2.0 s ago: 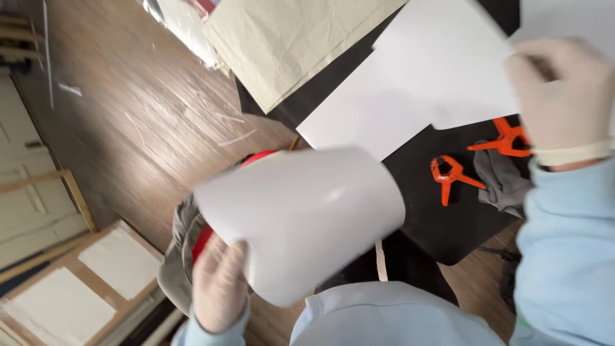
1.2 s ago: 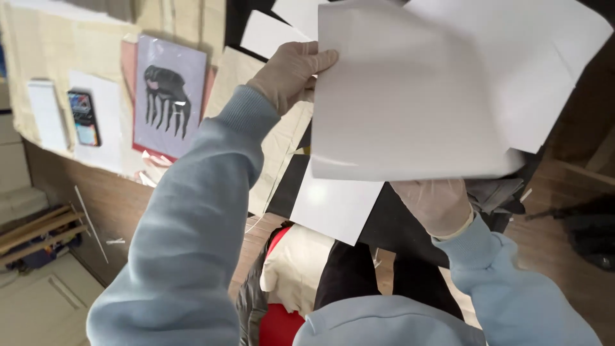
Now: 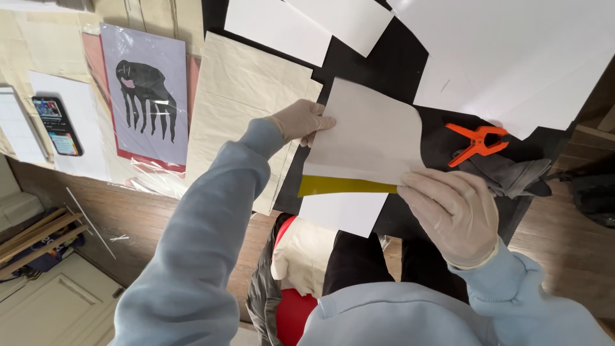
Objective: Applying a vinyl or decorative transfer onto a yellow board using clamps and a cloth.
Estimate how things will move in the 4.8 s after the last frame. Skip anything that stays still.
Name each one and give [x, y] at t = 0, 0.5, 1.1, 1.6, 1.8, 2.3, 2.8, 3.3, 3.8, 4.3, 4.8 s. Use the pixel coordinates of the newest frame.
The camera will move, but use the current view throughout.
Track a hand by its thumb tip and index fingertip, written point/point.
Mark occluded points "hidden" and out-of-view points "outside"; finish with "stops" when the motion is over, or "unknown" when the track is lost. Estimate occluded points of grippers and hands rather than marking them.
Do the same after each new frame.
white transfer sheet with yellow underside: [365, 139] [375, 137] [361, 145] [356, 171] [351, 169] [345, 163] [335, 168] [337, 167] stops
dark grey cloth: [509, 175] [509, 175] [509, 175] [509, 175] [509, 175] [509, 175] [509, 175] [509, 175] [509, 175] [468, 167] [535, 184]
left hand: [335, 120]/[330, 121] [352, 203]/[359, 152] [324, 184]/[338, 175] [331, 195]/[338, 184] [340, 243]/[327, 235] [336, 200]/[346, 216] [338, 204]/[347, 215] [339, 203]/[349, 213] [340, 207]/[349, 214] [334, 209]/[343, 216] [338, 207]/[347, 213]
right hand: [405, 194]/[401, 185] [404, 195]/[394, 183] [396, 205]/[402, 190] [394, 213]/[401, 206] [392, 217]/[394, 209] [375, 224]/[370, 214] [371, 158]/[366, 132] [368, 158]/[363, 135] [374, 141]/[360, 133] [466, 167]/[464, 154] [534, 189]/[530, 174]

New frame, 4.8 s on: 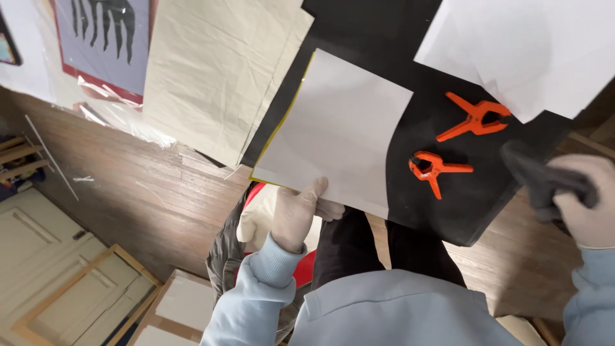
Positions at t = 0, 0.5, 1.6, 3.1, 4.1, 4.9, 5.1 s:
white transfer sheet with yellow underside: [332, 133] [320, 130] [319, 122] [328, 124] stops
dark grey cloth: [548, 183] [360, 70] [335, 83] [299, 76] [355, 94] [416, 129] [410, 134]
right hand: [550, 188]/[550, 171] [394, 93]/[366, 74] [382, 102]/[349, 93] [327, 95]/[301, 87] [387, 115]/[355, 102] [421, 114]/[419, 69] [410, 126]/[414, 74]

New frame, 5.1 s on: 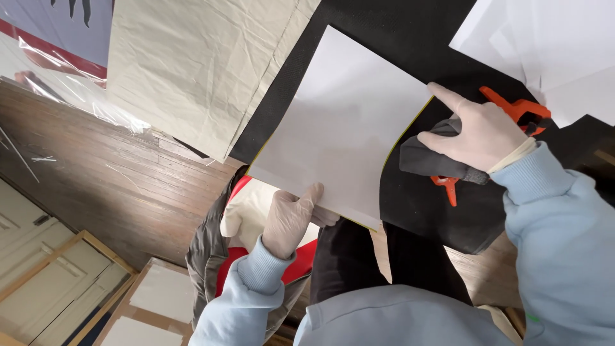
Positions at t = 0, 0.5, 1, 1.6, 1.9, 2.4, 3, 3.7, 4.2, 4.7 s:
dark grey cloth: [432, 156] [460, 92] [388, 98] [417, 137] [418, 144] [374, 81] [345, 96] [328, 121] [339, 107] [362, 111]
right hand: [425, 141]/[435, 85] [453, 108]/[454, 74] [401, 122]/[376, 104] [407, 118]/[412, 67] [412, 126]/[420, 78] [384, 101]/[369, 74] [365, 108]/[339, 96] [316, 136]/[299, 131] [344, 122]/[319, 111] [383, 128]/[351, 114]

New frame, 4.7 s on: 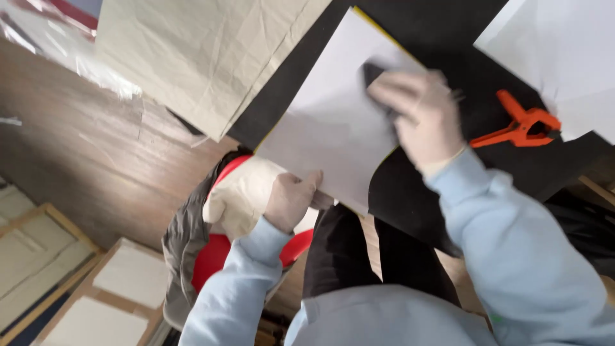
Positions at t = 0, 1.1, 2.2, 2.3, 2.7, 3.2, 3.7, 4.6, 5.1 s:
white transfer sheet with yellow underside: [346, 113] [354, 105] [352, 109] [355, 106] [348, 112] [345, 107] [341, 105] [353, 98] [345, 104]
dark grey cloth: [382, 88] [405, 182] [423, 148] [425, 145] [422, 87] [396, 82] [392, 81] [341, 158] [353, 47]
left hand: [319, 169]/[325, 189] [314, 171]/[317, 190] [312, 173]/[310, 194] [313, 173]/[309, 195] [312, 173]/[307, 196] [308, 172]/[303, 179] stops
right hand: [399, 109]/[372, 89] [411, 185]/[395, 161] [424, 142]/[422, 77] [426, 142]/[426, 78] [425, 92]/[425, 68] [396, 99]/[385, 79] [396, 102]/[384, 80] [357, 164]/[325, 152] [365, 67]/[339, 46]

